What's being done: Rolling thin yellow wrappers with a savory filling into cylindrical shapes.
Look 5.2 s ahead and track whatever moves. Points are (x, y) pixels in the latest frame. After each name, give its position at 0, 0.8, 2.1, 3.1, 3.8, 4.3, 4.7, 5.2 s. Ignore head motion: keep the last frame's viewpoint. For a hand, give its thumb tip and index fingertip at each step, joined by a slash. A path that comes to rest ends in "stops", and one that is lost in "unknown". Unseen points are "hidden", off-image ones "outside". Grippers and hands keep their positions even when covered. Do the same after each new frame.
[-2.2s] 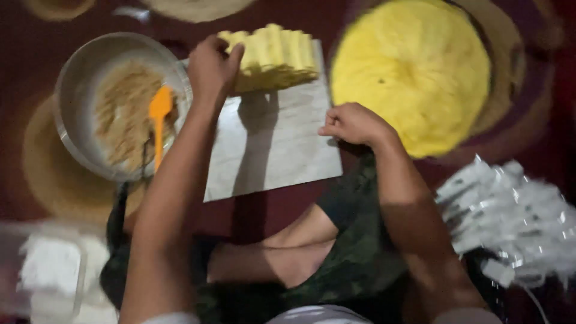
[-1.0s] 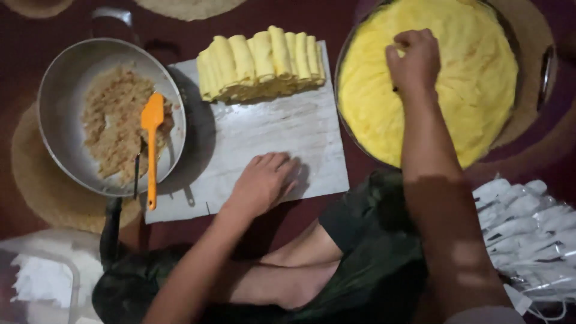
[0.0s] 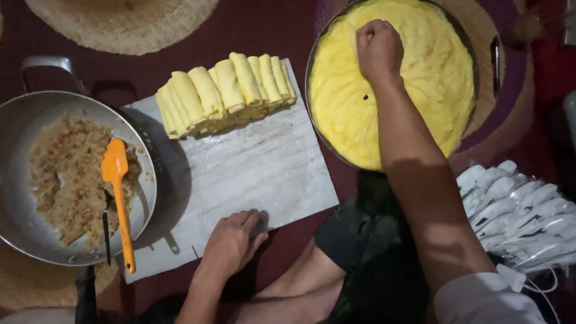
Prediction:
thin yellow wrapper: hidden (360, 38) (383, 34) (443, 42) (399, 92) (238, 235) (220, 201) (220, 183)
left hand: (262, 236)/(261, 215) (262, 236)/(261, 216) (264, 235)/(262, 214) (263, 229)/(257, 215) (254, 217)/(248, 192) (232, 231)/(232, 207) (193, 195)/(192, 187) (201, 211)/(207, 205)
right hand: (364, 32)/(364, 38) (338, 51)/(350, 40) (411, 14)/(412, 13) (490, 36)/(511, 28) (448, 68)/(469, 24) (249, 235)/(220, 202) (240, 175)/(220, 165) (242, 230)/(219, 220)

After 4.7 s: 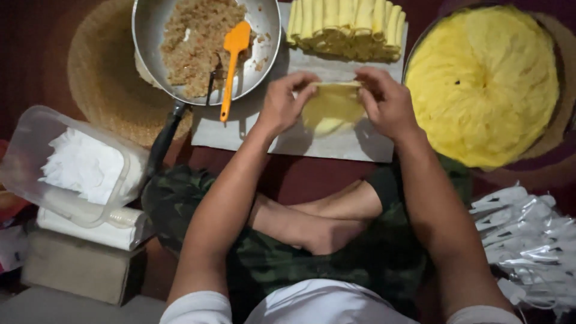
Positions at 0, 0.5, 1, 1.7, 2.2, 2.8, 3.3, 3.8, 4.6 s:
thin yellow wrapper: (334, 105) (321, 103) (317, 107) (328, 107) (340, 110) (341, 118) (322, 119) (327, 102) (314, 94)
left hand: (317, 90)/(320, 82) (287, 121)/(292, 120) (291, 112)/(283, 107) (317, 118)/(318, 108) (329, 137)/(321, 103) (322, 121)/(327, 110) (313, 94)/(316, 86) (319, 71)/(321, 64) (306, 166)/(312, 143)
right hand: (361, 92)/(357, 72) (319, 149)/(304, 132) (332, 106)/(331, 89) (326, 116)/(315, 90) (349, 107)/(337, 98) (357, 112)/(350, 104) (351, 120)/(341, 112) (358, 87)/(352, 71) (334, 173)/(325, 139)

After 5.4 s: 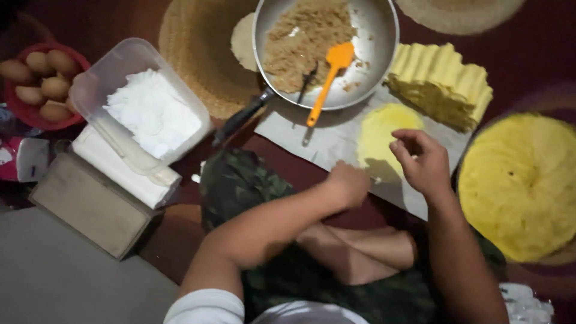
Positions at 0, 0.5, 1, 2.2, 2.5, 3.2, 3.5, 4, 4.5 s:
small black spoon: (307, 81) (323, 76) (329, 49) (295, 80) (299, 74) (320, 61) (325, 59) (399, 109) (406, 166)
left hand: (357, 194)/(355, 189) (290, 130)/(281, 120) (268, 119)/(256, 111) (264, 120)/(263, 120) (263, 120)/(265, 121) (261, 119)/(261, 122) (263, 118)/(261, 123) (273, 92)/(266, 86) (393, 164)/(404, 155)
right hand: (392, 146)/(395, 135) (306, 91)/(312, 93) (333, 62)/(332, 46) (295, 91)/(295, 79) (299, 79)/(300, 70) (322, 67)/(323, 57) (328, 65)/(329, 56) (406, 119)/(406, 106) (420, 180)/(421, 173)

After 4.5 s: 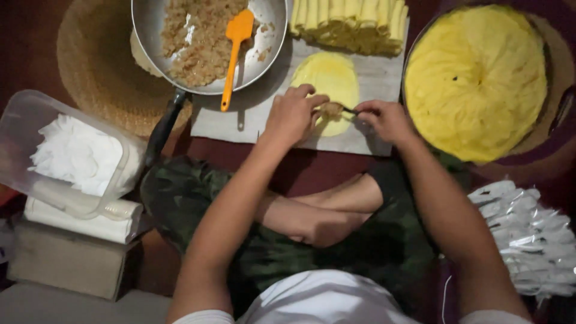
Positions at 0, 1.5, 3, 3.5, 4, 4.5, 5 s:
small black spoon: (347, 110) (351, 116) (351, 117) (355, 116) (359, 114) (356, 119) (354, 120)
left hand: (318, 114)/(325, 102) (317, 129)/(317, 121) (323, 126)/(316, 115) (326, 132)/(324, 123) (331, 126)/(325, 121) (311, 125)/(311, 121) (317, 125)/(314, 123)
right hand: (360, 119)/(359, 111) (368, 125)/(366, 119) (368, 124)/(365, 118) (373, 124)/(371, 119) (377, 122)/(375, 117) (375, 126)/(373, 120) (373, 126)/(371, 121)

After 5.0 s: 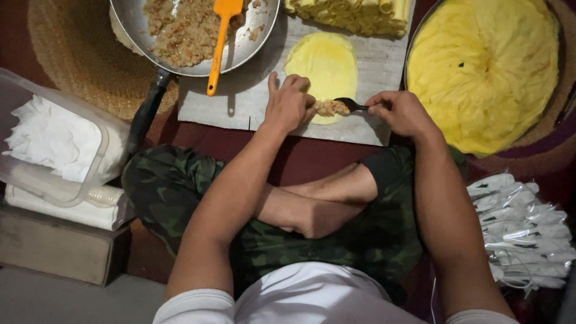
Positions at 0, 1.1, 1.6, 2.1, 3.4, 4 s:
small black spoon: (354, 106) (179, 28) (197, 51) stops
left hand: (314, 111)/(311, 109) (305, 99)/(309, 74) (305, 95)/(304, 90) (312, 114)/(308, 113) (318, 96)/(316, 96) (322, 92)/(318, 89)
right hand: (373, 113)/(371, 107) (179, 34)/(177, 26) (332, 89)/(333, 79) (326, 123)/(328, 117) (334, 97)/(335, 90) (330, 111)/(332, 101)

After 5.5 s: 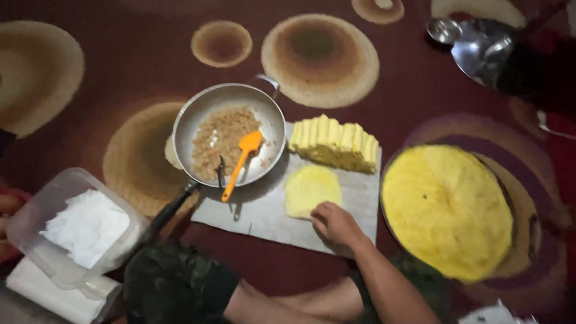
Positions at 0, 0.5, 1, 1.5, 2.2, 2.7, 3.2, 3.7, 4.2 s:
thin yellow wrapper: (313, 191) (320, 165) (312, 164) stops
right hand: (317, 224)/(315, 217) (321, 195)/(320, 189) (318, 198)/(318, 186) (326, 202)/(331, 192) (323, 201)/(331, 194) (325, 199)/(332, 192) (336, 198)/(339, 193) (338, 194)/(341, 197) (337, 192)/(346, 197)

